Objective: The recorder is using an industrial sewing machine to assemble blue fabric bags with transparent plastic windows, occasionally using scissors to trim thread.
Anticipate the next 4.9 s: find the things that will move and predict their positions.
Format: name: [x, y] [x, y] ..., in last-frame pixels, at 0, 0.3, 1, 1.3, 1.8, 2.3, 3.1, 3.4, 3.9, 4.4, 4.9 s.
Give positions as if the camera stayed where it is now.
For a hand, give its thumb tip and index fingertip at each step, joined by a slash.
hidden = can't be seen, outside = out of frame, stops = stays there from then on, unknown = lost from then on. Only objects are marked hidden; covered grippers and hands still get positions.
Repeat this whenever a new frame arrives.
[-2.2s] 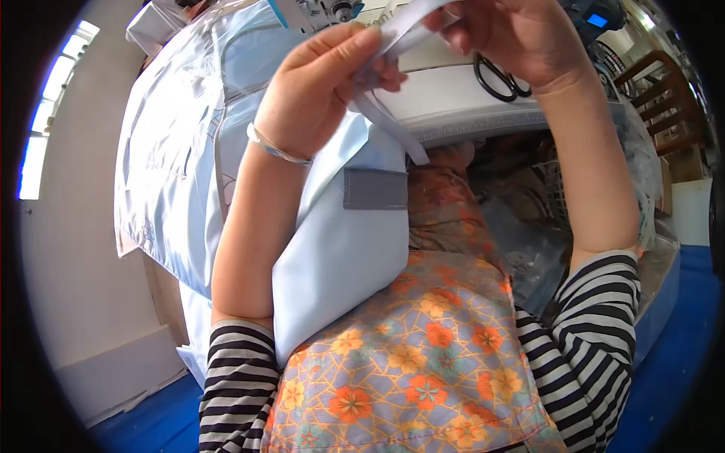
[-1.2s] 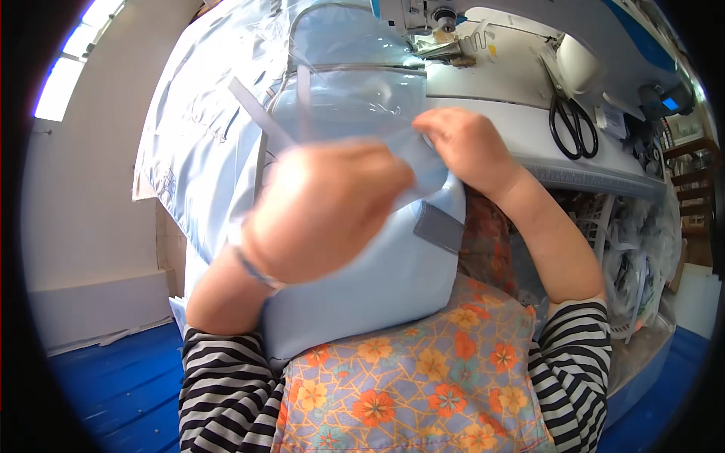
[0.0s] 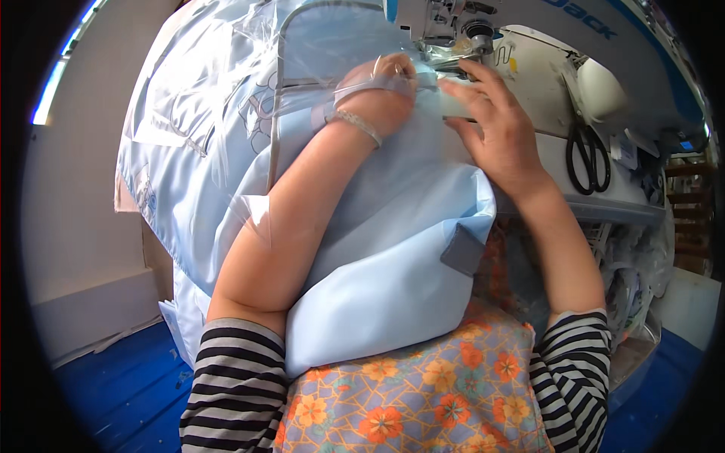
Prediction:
light blue fabric cover with clear plastic window: [334, 193] [338, 190] [338, 187] [320, 177] [343, 190] [343, 198] [336, 194] [336, 193] [341, 192] [348, 191] [339, 189]
pale gray ribbon strap: [344, 91] [345, 94] [323, 93] [317, 83] [302, 83] [309, 78] [294, 77] [291, 77] [290, 63] stops
left hand: [414, 82]/[404, 78] [412, 85]/[406, 75] [391, 84]/[392, 70] [124, 106]/[127, 86] [407, 103]/[420, 85] [416, 107]/[425, 86] [410, 104]/[419, 78] [411, 101]/[419, 80] [415, 94]/[420, 79] [412, 92]/[417, 79] [405, 91]/[417, 75]
right hand: [461, 110]/[455, 78] [443, 155]/[433, 141] [427, 119]/[424, 108] [423, 120]/[418, 111] [450, 157]/[429, 130] [436, 172]/[435, 155] [458, 90]/[449, 72] [459, 87]/[447, 72] [459, 88]/[446, 72] [490, 55]/[491, 49] [438, 176]/[432, 163]

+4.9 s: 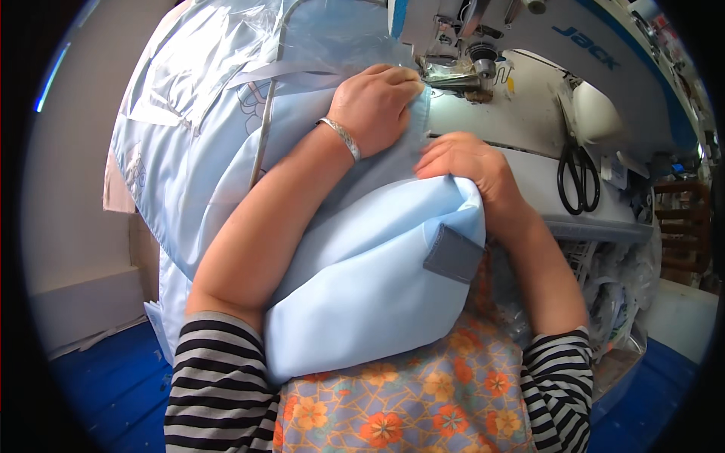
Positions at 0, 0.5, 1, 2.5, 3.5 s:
light blue fabric cover with clear plastic window: [334, 198] [336, 196] [332, 195] [313, 180] [307, 190]
pale gray ribbon strap: [294, 67] [309, 52] [309, 52] hidden hidden
left hand: [404, 103]/[417, 88] [407, 108]/[419, 89] [411, 117]/[415, 102] [378, 50]/[385, 36] [358, 69]/[364, 62]
right hand: [431, 190]/[426, 177] [452, 178]/[446, 167] [453, 166]/[451, 159] [445, 144]/[440, 132] [447, 146]/[444, 132]

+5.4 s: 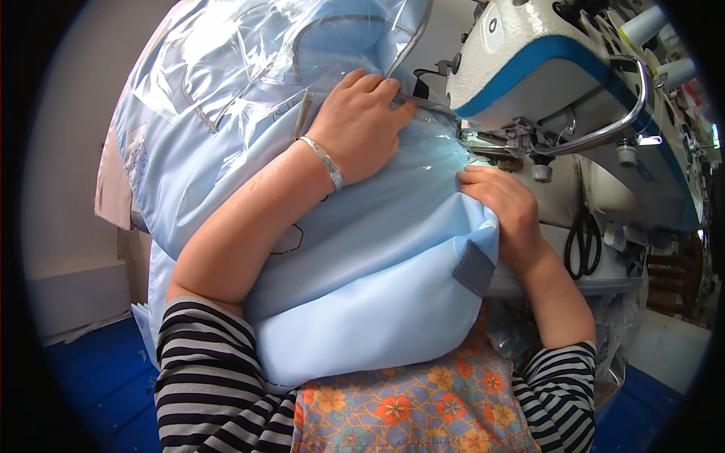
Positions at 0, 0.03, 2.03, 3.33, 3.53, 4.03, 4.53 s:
light blue fabric cover with clear plastic window: [328, 210] [329, 209] [339, 159] [295, 212] [296, 209] [329, 217] [324, 209]
pale gray ribbon strap: hidden hidden hidden [344, 81] [344, 81] [345, 47] [348, 55]
black-handled scissors: [583, 226] [583, 226] [583, 226] [470, 249] [459, 253] [513, 285] [568, 259]
left hand: [391, 125]/[407, 104] [387, 126]/[407, 103] [483, 179]/[487, 168] [394, 212]/[399, 211] [395, 213]/[399, 213] [428, 130]/[421, 115] [426, 141]/[423, 130]

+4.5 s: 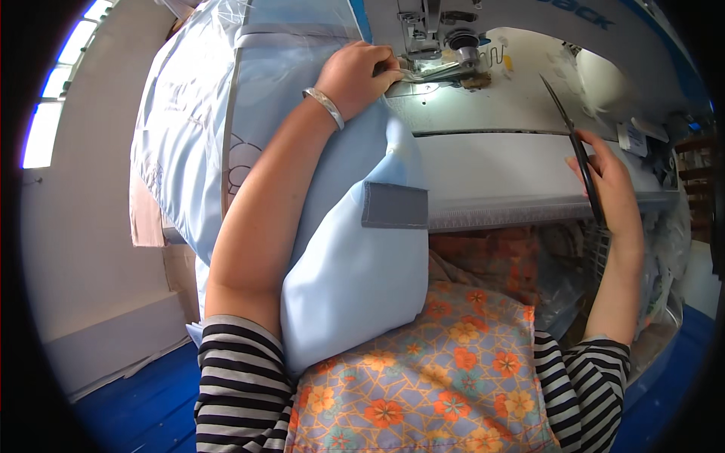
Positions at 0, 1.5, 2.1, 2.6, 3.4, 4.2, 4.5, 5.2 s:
light blue fabric cover with clear plastic window: [317, 170] [327, 206] [341, 220] [332, 228] [357, 246] [371, 241] [361, 232] [353, 236]
pale gray ribbon strap: [289, 28] [281, 89] [277, 129] [274, 131] [288, 140] [296, 136] [296, 133] [286, 139]
black-handled scissors: [581, 159] [578, 184] [578, 184] [578, 184] [578, 184] [578, 184] [578, 184] [590, 163]
left hand: [396, 78]/[392, 70] [401, 74]/[406, 53] [403, 98]/[410, 69] [406, 103]/[413, 81] [435, 116]/[439, 86] [439, 120]/[444, 108] [415, 110]/[433, 91] [414, 142]/[427, 117]
right hand: [572, 159]/[574, 131] [433, 218]/[432, 202] [473, 79]/[460, 55] [495, 64]/[500, 54] [508, 55]/[515, 46] [513, 76]/[514, 52] [460, 193]/[454, 176] [589, 166]/[596, 148]

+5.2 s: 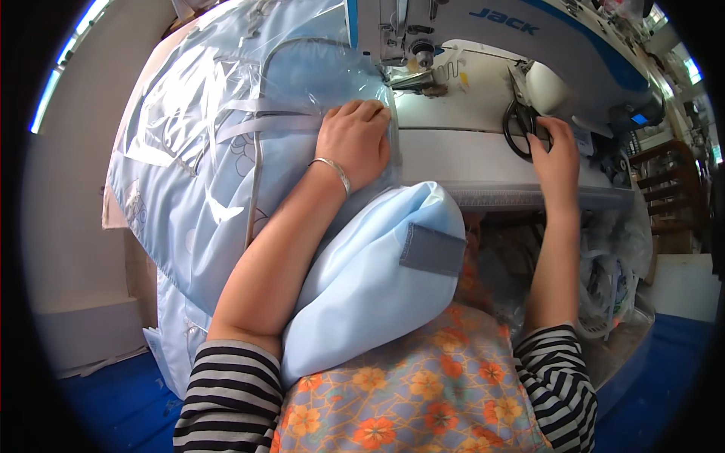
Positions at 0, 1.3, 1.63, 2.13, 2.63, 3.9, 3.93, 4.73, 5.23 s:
light blue fabric cover with clear plastic window: [328, 221] [331, 230] [338, 230] [337, 230] [337, 228] [333, 208] [332, 210] [335, 212] [330, 205]
black-handled scissors: [521, 118] [403, 133] [401, 125] [407, 118] [504, 126] [530, 118] stops
left hand: [377, 132]/[386, 113] [367, 108]/[379, 100] [367, 107]/[379, 99] [367, 106]/[381, 99] [375, 107]/[380, 96] [370, 107]/[382, 91] [369, 106]/[380, 89] [370, 101]/[381, 90] [369, 96]/[380, 87]
right hand: [528, 133]/[530, 117] [396, 119]/[389, 158] [388, 120]/[385, 154] [386, 95]/[378, 135] [506, 132]/[508, 113] [403, 111]/[396, 101] [404, 109]/[398, 99] [404, 92]/[397, 80] [405, 81]/[394, 73]

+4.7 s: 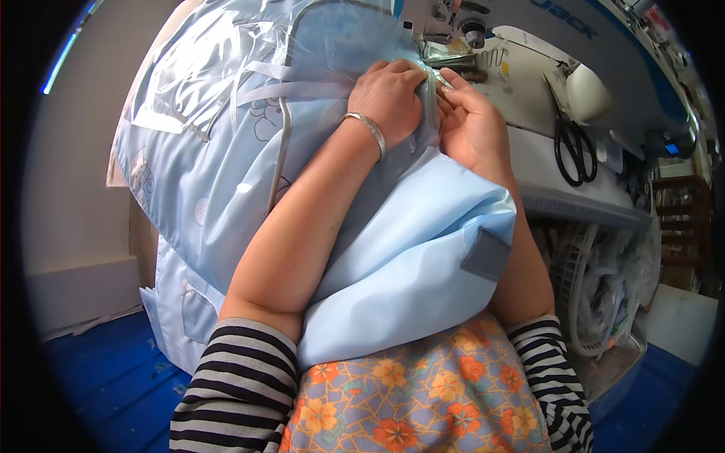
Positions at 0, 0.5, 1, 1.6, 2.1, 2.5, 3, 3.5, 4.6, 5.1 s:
light blue fabric cover with clear plastic window: [357, 204] [353, 196] [354, 193] [335, 188] [341, 191] [339, 194] [338, 189] [335, 188] [336, 179] [338, 181]
pale gray ribbon strap: [297, 89] [294, 86] [295, 80] [293, 74] [298, 71] [298, 68] [296, 68] [293, 71] [293, 61] [292, 64]
left hand: [409, 90]/[422, 78] [409, 83]/[421, 74] [411, 87]/[418, 77] [392, 95]/[415, 74] [401, 102]/[416, 78] [403, 97]/[416, 76] [401, 94]/[414, 73] [395, 98]/[409, 81] [393, 81]/[404, 58] [394, 86]/[403, 63]
right hand: [450, 89]/[442, 71] [453, 77]/[441, 63] [451, 78]/[439, 66] [425, 137]/[420, 123] [429, 134]/[423, 122] [428, 131]/[434, 127] [425, 131]/[425, 122] [431, 133]/[430, 127] [428, 128]/[427, 120] [429, 129]/[423, 118]

